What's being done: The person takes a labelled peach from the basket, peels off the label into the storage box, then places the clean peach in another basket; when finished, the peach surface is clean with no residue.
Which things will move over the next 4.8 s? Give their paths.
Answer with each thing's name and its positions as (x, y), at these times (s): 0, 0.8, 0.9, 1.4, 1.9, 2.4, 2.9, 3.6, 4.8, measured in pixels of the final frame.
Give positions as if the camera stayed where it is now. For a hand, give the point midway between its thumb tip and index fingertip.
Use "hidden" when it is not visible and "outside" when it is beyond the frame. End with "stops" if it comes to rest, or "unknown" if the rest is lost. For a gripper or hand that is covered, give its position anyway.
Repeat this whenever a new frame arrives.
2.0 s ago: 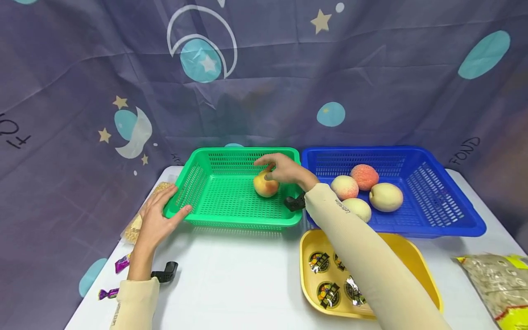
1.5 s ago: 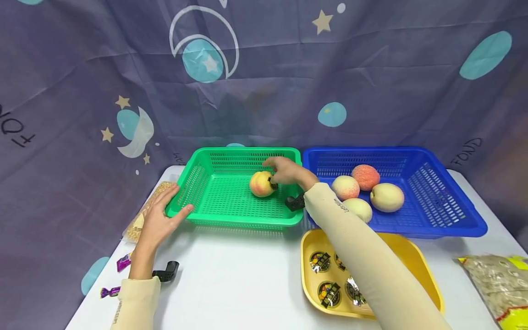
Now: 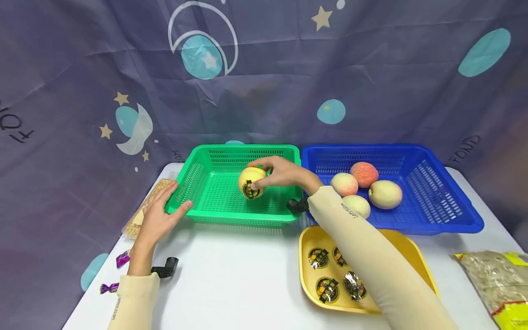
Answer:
yellow peach with red blush: (252, 182) (260, 223) (262, 236) (269, 270) (270, 263) (272, 259) (274, 259) (271, 256) (271, 255)
round black and gold fruit label: (252, 190) (263, 234) (265, 249) (271, 282) (270, 270) (272, 261) (277, 262) (326, 235) (377, 274)
left hand: (190, 192) (234, 220) (237, 230) (249, 258) (267, 262) (279, 262) (280, 263) (278, 258) (279, 257)
right hand: (256, 177) (266, 220) (267, 233) (274, 259) (274, 247) (277, 245) (278, 255) (337, 226) (386, 276)

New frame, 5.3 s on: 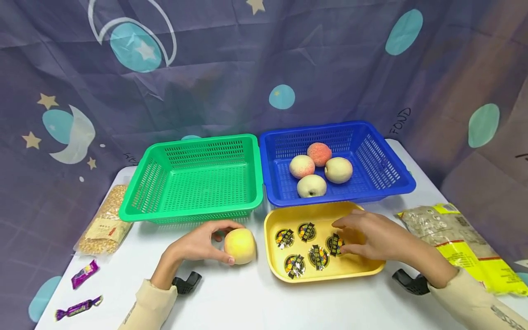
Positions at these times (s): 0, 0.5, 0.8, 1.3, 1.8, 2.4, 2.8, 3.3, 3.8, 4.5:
yellow peach with red blush: (239, 247) (239, 242) (256, 179) (291, 141) (325, 158) (318, 166) (318, 168) (320, 169) (322, 171) (324, 174)
left hand: (247, 248) (245, 241) (264, 178) (301, 142) (335, 156) (330, 166) stops
right hand: (344, 240) (380, 175) (392, 166) (391, 171) stops

